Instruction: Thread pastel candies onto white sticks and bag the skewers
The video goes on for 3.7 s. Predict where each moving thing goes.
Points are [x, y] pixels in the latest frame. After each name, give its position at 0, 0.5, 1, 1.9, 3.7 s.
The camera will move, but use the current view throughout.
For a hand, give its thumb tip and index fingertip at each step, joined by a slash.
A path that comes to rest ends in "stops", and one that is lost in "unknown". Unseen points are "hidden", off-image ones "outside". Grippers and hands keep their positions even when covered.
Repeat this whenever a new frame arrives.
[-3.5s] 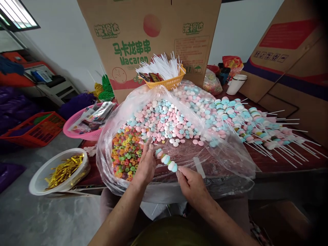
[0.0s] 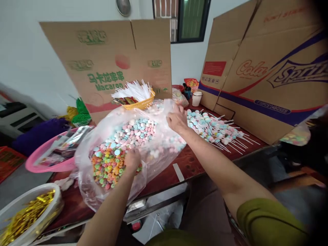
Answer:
large clear plastic bag of candies: [132, 147] [127, 150] [138, 143] [154, 132] [124, 149]
left hand: [140, 149]/[141, 152] [126, 132]/[119, 119] [153, 144]/[156, 145] [147, 134]/[143, 137] unknown
right hand: [165, 120]/[165, 123] [156, 137]/[159, 132] [149, 163]/[149, 164] [156, 162]/[155, 164] [125, 165]/[115, 167]

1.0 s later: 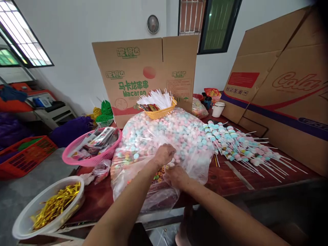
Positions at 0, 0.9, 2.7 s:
large clear plastic bag of candies: [160, 152] [172, 146] [159, 154]
left hand: [171, 154]/[174, 155] [168, 143]/[163, 145] unknown
right hand: [166, 174]/[166, 175] [173, 174]/[171, 176] [142, 172]/[132, 172]

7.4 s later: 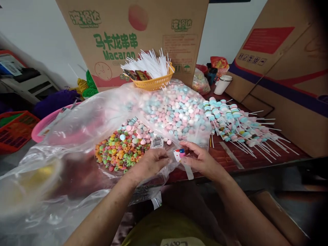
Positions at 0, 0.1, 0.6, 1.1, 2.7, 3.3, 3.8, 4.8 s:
clear printed wrapper: [173, 158] [175, 158] [179, 162] [173, 166] [172, 152] [165, 155] [165, 159] [168, 166]
pastel candy skewer: hidden hidden hidden hidden [234, 119] [199, 149] [198, 151] [199, 167]
left hand: [172, 159]/[172, 163] [174, 161]/[173, 166] [183, 162]/[180, 166] [178, 172]/[173, 164] [166, 156]/[172, 150] [159, 157]/[166, 149] [157, 161]/[165, 156] [163, 163]/[166, 168]
right hand: [180, 158]/[176, 147] [179, 161]/[176, 150] [184, 156]/[186, 162] [180, 154]/[188, 166] [229, 122]/[233, 122] [227, 157]/[214, 149] [229, 158]/[217, 148] [234, 166]/[215, 163]

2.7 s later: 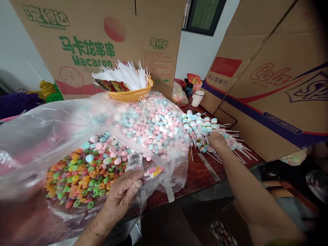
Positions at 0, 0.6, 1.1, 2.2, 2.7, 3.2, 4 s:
clear printed wrapper: [146, 177] [136, 185] [135, 192] [141, 198] [143, 203] [148, 203] [153, 195]
pastel candy skewer: [207, 132] [175, 171] [173, 175] [176, 192] [175, 193] [163, 199] [162, 192]
left hand: [139, 183]/[146, 175] [129, 189]/[138, 177] [126, 195]/[136, 187] [134, 196]/[139, 199] [137, 202]/[145, 206] [157, 223]/[154, 207] [155, 196]/[148, 188]
right hand: [203, 134]/[206, 135] [201, 178]/[189, 171] [203, 181]/[190, 173] [208, 188]/[191, 187] [201, 190]/[187, 184] [183, 195]/[187, 203] [177, 196]/[187, 201]

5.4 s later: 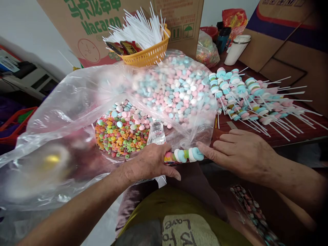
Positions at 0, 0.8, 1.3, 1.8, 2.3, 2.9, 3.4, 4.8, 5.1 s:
clear printed wrapper: [168, 158] [171, 160] [181, 158] [169, 151] [166, 151] [165, 157] [156, 166] [172, 154] [168, 162]
pastel candy skewer: [180, 156] [177, 160] [185, 156] [174, 150] [169, 150] [164, 158] [155, 167] [172, 154] [168, 162]
left hand: [182, 178]/[167, 161] [184, 179]/[173, 161] [183, 163]/[180, 149] [169, 160]/[166, 156] [175, 161]/[167, 153] [165, 172]/[166, 170] [167, 159]/[166, 171] [178, 149]/[179, 155] [175, 149]/[176, 156]
right hand: [215, 150]/[199, 147] [200, 158]/[198, 164] [192, 158]/[200, 166] [198, 149]/[197, 153] [193, 144]/[193, 149] [185, 145]/[192, 153] unknown

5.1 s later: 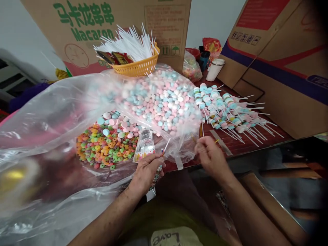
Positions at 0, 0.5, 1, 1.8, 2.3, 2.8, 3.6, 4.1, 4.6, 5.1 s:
clear printed wrapper: [157, 171] [151, 184] [145, 192] [129, 171] [164, 147] hidden hidden hidden hidden hidden
pastel candy skewer: [157, 171] [151, 183] [145, 191] [128, 173] [164, 149] hidden hidden hidden hidden hidden
gold twist tie: [201, 145] [156, 159] [153, 171] [121, 191] hidden hidden hidden hidden hidden hidden
clear printed wrapper: hidden hidden hidden hidden hidden hidden [166, 148] [159, 134] [150, 138] [150, 147]
pastel candy skewer: hidden hidden hidden hidden hidden hidden hidden [222, 88] [203, 76] [184, 140]
left hand: [164, 157]/[166, 164] [157, 162]/[159, 173] [151, 172]/[156, 178] [109, 175]/[129, 168] [167, 162]/[174, 154] [146, 147]/[150, 147] [168, 152]/[165, 155] [154, 143]/[159, 142] [142, 146]/[149, 143] [141, 152]/[147, 149]
right hand: [196, 147]/[194, 149] [160, 161]/[160, 166] [153, 177]/[157, 186] [128, 184]/[137, 195] [169, 179]/[167, 172] [223, 188]/[221, 181] [169, 146]/[175, 158] [230, 77]/[230, 85] [207, 88]/[211, 98] [222, 136]/[210, 138]

